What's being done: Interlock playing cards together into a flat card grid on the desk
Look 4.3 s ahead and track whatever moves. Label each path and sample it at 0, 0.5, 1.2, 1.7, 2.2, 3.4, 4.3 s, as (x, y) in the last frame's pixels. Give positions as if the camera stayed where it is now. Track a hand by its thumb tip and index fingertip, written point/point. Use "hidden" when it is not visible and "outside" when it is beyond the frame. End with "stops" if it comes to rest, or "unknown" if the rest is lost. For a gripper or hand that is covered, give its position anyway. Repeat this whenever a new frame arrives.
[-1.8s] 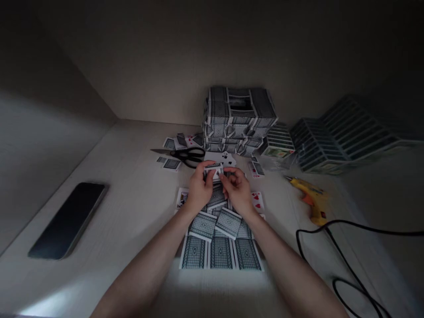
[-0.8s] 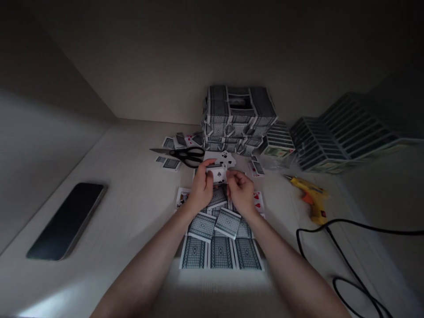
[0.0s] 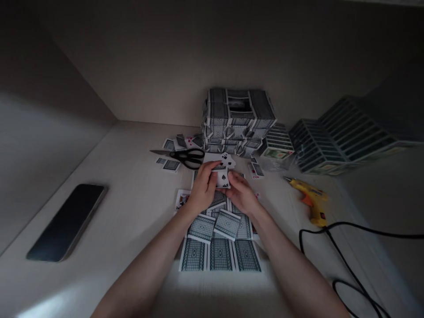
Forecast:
left hand: (215, 174)/(220, 163) (211, 173)/(216, 160) (213, 174)/(221, 165) (214, 176)/(224, 168) (207, 169)/(210, 169) (222, 190)/(217, 189) (215, 191)/(214, 186)

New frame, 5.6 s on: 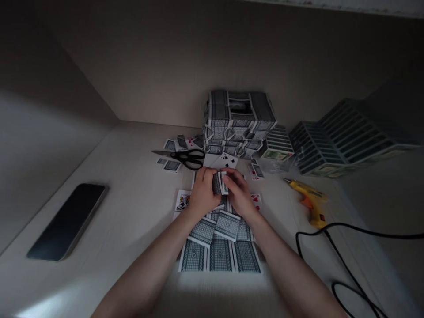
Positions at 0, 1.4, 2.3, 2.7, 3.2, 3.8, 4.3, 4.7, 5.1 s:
folded playing card unit: (221, 183) (220, 186) (224, 181) (222, 179) (223, 178) (223, 170) (223, 176) stops
left hand: (213, 192)/(218, 175) (218, 187)/(225, 173) (216, 190)/(227, 167) (210, 172)/(214, 169) (222, 180)/(222, 168) (222, 179)/(211, 157) (224, 184)/(224, 164) (219, 182)/(223, 164) (219, 183)/(223, 165)
right hand: (224, 178)/(224, 172) (219, 185)/(220, 174) (228, 181)/(224, 169) (214, 193)/(223, 169) (212, 191)/(223, 167) (220, 182)/(232, 162) (232, 173)/(230, 166) (229, 174)/(227, 170) (227, 176)/(228, 172)

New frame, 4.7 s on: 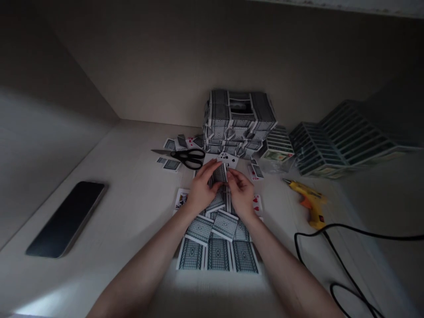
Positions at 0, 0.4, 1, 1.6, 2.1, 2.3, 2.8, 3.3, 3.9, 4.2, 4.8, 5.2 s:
left hand: (218, 182)/(222, 164) (218, 183)/(222, 165) (215, 186)/(222, 167) (215, 186)/(222, 167) (216, 187)/(224, 169) (217, 187)/(224, 169) (217, 186)/(223, 167) (217, 186)/(223, 168) (217, 187)/(224, 169) (217, 184)/(221, 165) (222, 183)/(220, 164) (216, 174)/(212, 178)
right hand: (228, 174)/(227, 171) (226, 176)/(227, 173) (224, 175)/(218, 177) (226, 175)/(220, 183) (226, 176)/(221, 184) (227, 176)/(222, 176) (225, 177)/(224, 172) (225, 177)/(224, 175) (227, 176)/(226, 180) (232, 175)/(226, 177) (225, 175)/(226, 177) (222, 178)/(224, 181)

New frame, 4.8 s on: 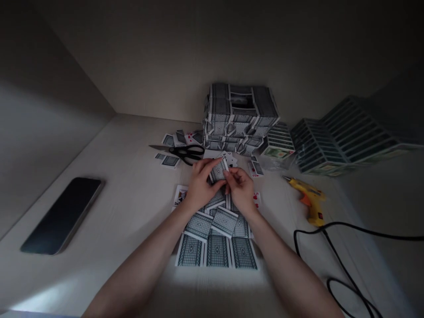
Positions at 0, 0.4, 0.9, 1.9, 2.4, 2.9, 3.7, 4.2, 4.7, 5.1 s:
folded playing card unit: (219, 170) (216, 173) (215, 180) (214, 188) (204, 178) (198, 169) (193, 167) (197, 166) stops
flat black-suit playing card: (230, 160) (230, 160) (230, 160) (225, 165) (228, 170) (228, 165) (219, 171) stops
left hand: (222, 180)/(220, 160) (216, 171)/(212, 174) (215, 167)/(207, 182) (212, 165)/(205, 182) (195, 157)/(203, 169) (187, 156)/(192, 166) (175, 157)/(185, 164) (178, 155)/(186, 166) (200, 161)/(199, 161) (204, 160)/(200, 163)
right hand: (225, 172)/(226, 174) (221, 175)/(224, 178) (218, 179)/(220, 179) (219, 178)/(238, 159) (230, 171)/(234, 169) (242, 166)/(236, 175) (231, 174)/(230, 172) (233, 179)/(230, 171) (229, 177)/(227, 169) (228, 174)/(224, 166)

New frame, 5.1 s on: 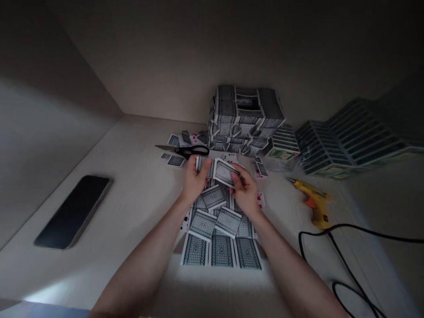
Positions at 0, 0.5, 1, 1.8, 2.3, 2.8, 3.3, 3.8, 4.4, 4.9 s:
folded playing card unit: (205, 167) (206, 169) (211, 172) (213, 174) (199, 163) (197, 158) (196, 159) (204, 164) (205, 170) (208, 177)
flat black-suit playing card: (225, 173) (223, 178) (225, 179) (225, 181) (216, 160) (212, 150) (212, 152) (221, 159) (221, 167) (224, 172)
folded playing card unit: (214, 198) (214, 198) (214, 198) (214, 198) (212, 198) (219, 193) (229, 172) (238, 166) (238, 170) (240, 173)
left hand: (209, 160)/(205, 163) (211, 162)/(208, 166) (214, 166)/(213, 169) (218, 169)/(217, 170) (198, 156)/(199, 162) (206, 160)/(199, 159) (204, 159)/(196, 160) (212, 164)/(205, 160) (212, 164)/(208, 160) (213, 166)/(213, 166)
right hand: (232, 175)/(229, 167) (235, 175)/(228, 171) (233, 174)/(226, 170) (230, 173)/(227, 173) (207, 206)/(210, 191) (211, 194)/(215, 187) (233, 173)/(235, 168) (241, 167)/(242, 168) (237, 169)/(242, 161) (238, 169)/(243, 160)

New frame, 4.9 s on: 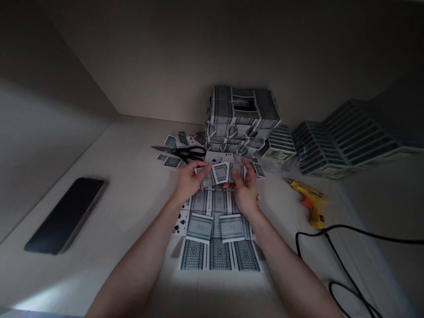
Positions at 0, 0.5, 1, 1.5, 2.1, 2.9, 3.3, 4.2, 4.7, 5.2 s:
folded playing card unit: (205, 178) (206, 179) (208, 180) (209, 180) (209, 181) (213, 185) (209, 203) (190, 207) hidden hidden
folded playing card unit: (237, 173) (239, 174) (235, 175) (228, 177) (226, 180) (234, 185) (230, 203) (203, 190) (203, 190) hidden
folded playing card unit: (199, 227) (199, 227) (199, 227) (199, 227) (199, 227) (199, 227) (199, 227) (201, 229) (202, 221) (213, 194)
flat clubs playing card: hidden hidden hidden hidden (226, 160) (226, 160) (226, 160) (226, 160) (226, 174) (246, 175)
flat interlocked card grid: (217, 223) (217, 223) (217, 223) (217, 223) (217, 223) (217, 223) (217, 223) (219, 226) (221, 223) (215, 234)
left hand: (210, 167)/(210, 167) (211, 168)/(211, 169) (213, 167)/(212, 170) (209, 165)/(209, 172) (209, 166)/(208, 174) (217, 176)/(215, 173) (216, 195)/(212, 195) (198, 231)/(197, 204) (197, 239)/(199, 216) (208, 192)/(208, 187)
right hand: (235, 170)/(240, 160) (235, 171)/(241, 160) (232, 170)/(233, 160) (226, 174)/(226, 163) (220, 180)/(225, 170) (232, 185)/(232, 175) (224, 200)/(223, 192) (238, 206)/(239, 194) (227, 180)/(240, 161) (257, 173)/(257, 175)

